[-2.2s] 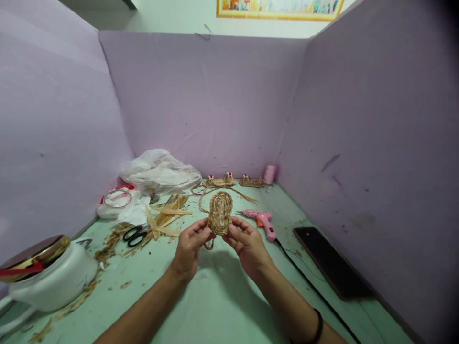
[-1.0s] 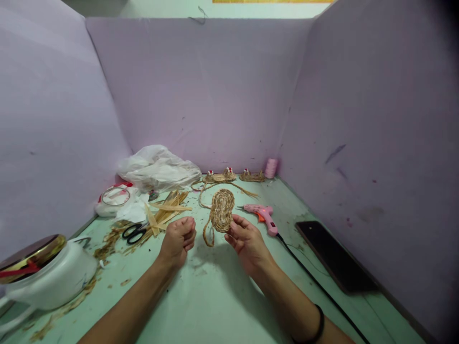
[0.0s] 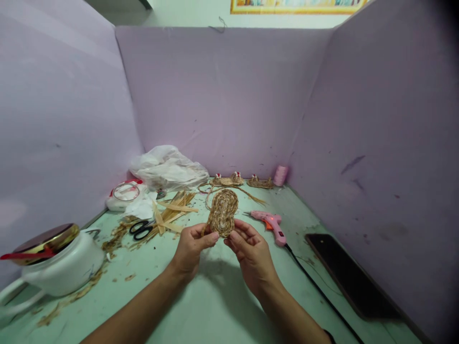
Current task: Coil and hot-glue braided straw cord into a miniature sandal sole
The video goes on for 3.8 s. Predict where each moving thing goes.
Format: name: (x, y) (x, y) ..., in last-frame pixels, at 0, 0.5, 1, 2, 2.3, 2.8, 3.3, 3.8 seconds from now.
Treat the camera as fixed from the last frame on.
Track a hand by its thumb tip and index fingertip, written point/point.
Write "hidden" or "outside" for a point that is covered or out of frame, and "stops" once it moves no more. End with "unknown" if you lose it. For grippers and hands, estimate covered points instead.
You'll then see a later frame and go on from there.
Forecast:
coiled braided straw sole with trailing cord: (223, 212) (189, 175) (194, 172) (212, 208) (209, 238) (221, 271) (221, 276) (219, 271)
left hand: (221, 235)/(218, 240) (191, 197)/(186, 196) (197, 195)/(193, 193) (201, 211)/(199, 221) (206, 223)/(204, 226) (221, 282)/(217, 257) (223, 289)/(220, 271) (218, 284)/(220, 273)
right hand: (232, 233)/(235, 222) (226, 238)/(230, 231) (231, 233)/(230, 232) (210, 217)/(210, 218) (214, 242)/(217, 244) (244, 283)/(239, 261) (228, 290)/(223, 277) (228, 288)/(220, 288)

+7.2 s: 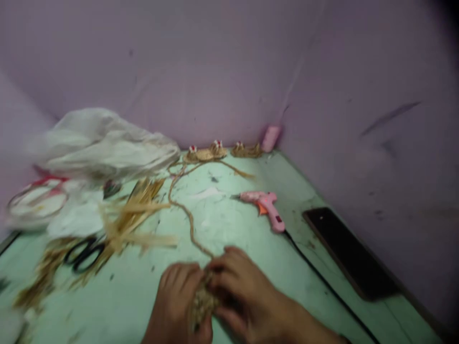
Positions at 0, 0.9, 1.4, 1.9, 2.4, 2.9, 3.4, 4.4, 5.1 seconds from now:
coiled braided straw sole with trailing cord: (204, 301) (173, 266) (188, 289) (182, 276) (168, 260) (164, 253) (171, 259) stops
pink hot glue gun: (264, 202) (264, 202) (264, 202) (264, 202) (266, 204) (244, 215) (250, 237) (250, 239) (245, 242)
right hand: (212, 313)/(208, 298) (247, 249)/(250, 239) (204, 310)/(207, 313) (225, 281)/(221, 278) (269, 229)/(267, 224) (252, 270)/(242, 232) (264, 299)/(242, 256) (249, 282)/(238, 260) (244, 283)/(235, 264)

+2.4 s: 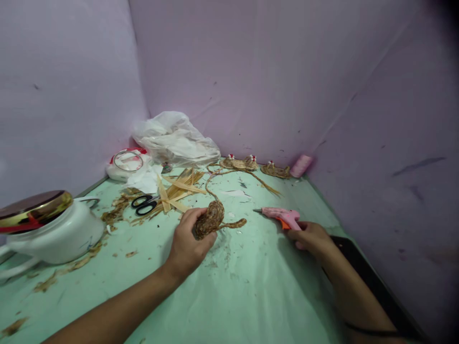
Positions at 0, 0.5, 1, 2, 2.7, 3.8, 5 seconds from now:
pink hot glue gun: (286, 217) (270, 212) (275, 225) (270, 233) (265, 234) (271, 228) (274, 225)
right hand: (287, 235)/(285, 231) (275, 240)/(268, 218) (285, 250)/(269, 228) (268, 253)/(261, 238) (264, 253)/(257, 242) (270, 248)/(269, 246) (273, 243)/(271, 242)

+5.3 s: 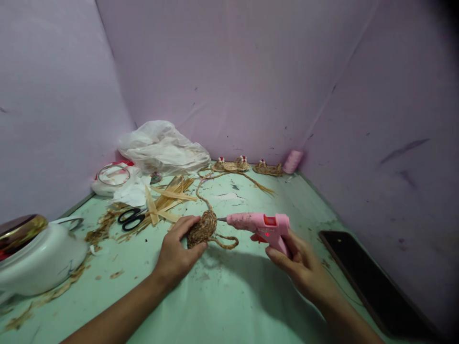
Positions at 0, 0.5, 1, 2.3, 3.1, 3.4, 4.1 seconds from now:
coiled braided straw sole with trailing cord: (202, 229) (202, 228) (202, 228) (204, 236) (195, 260) (200, 265) (201, 265)
pink hot glue gun: (265, 226) (265, 226) (264, 229) (267, 223) (266, 212) stops
left hand: (203, 241)/(200, 220) (203, 240)/(201, 221) (203, 240)/(200, 220) (201, 246)/(203, 225) (187, 273)/(194, 249) (192, 278)/(199, 253) (194, 277)/(201, 255)
right hand: (265, 247)/(259, 237) (269, 241)/(261, 244) (268, 245)/(264, 249) (270, 238)/(264, 241) (219, 301)/(221, 285) (224, 284)/(230, 285) (228, 255)/(225, 256)

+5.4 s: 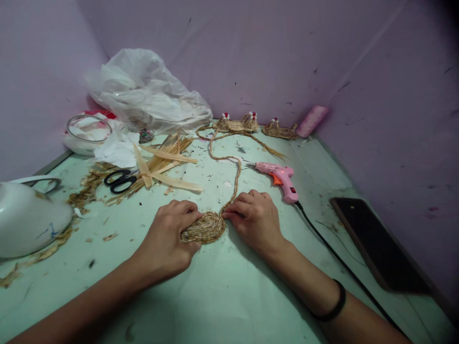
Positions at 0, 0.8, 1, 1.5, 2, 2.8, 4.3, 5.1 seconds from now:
coiled braided straw sole with trailing cord: (203, 228) (202, 230) (197, 229) (194, 233) (211, 235) (212, 237) (218, 237) (179, 188)
left hand: (194, 239)/(206, 222) (198, 243)/(206, 225) (194, 245)/(204, 223) (190, 244)/(197, 234) (203, 252)/(216, 236) (211, 246)/(218, 237) (198, 251)/(209, 227) (187, 197)/(190, 192)
right hand: (224, 212)/(225, 214) (223, 225)/(217, 221) (207, 246)/(203, 247) (203, 242)/(192, 245) (216, 251)/(207, 253) (220, 251)/(212, 256) (233, 242)/(242, 228) (216, 219)/(216, 208)

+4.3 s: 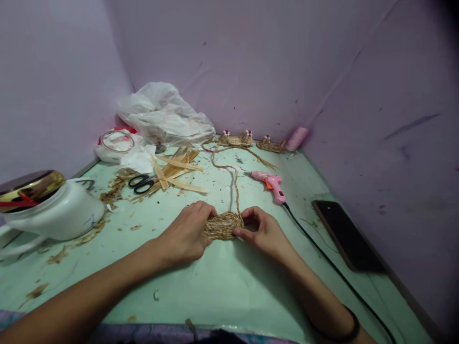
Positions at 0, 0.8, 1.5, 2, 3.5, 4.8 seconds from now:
coiled braided straw sole with trailing cord: (223, 226) (197, 186) (217, 202) (219, 196) (208, 202) (204, 198)
pink hot glue gun: (271, 182) (271, 182) (271, 182) (271, 182) (271, 182) (278, 208)
left hand: (207, 237)/(216, 219) (203, 191)/(204, 189) (218, 209)/(221, 205) (212, 201)/(214, 202) (205, 203)/(201, 202) (200, 200)/(197, 197)
right hand: (235, 230)/(242, 220) (222, 209)/(221, 203) (226, 207)/(233, 198) (227, 206)/(233, 202) (232, 200)/(230, 213) (275, 227)/(264, 220)

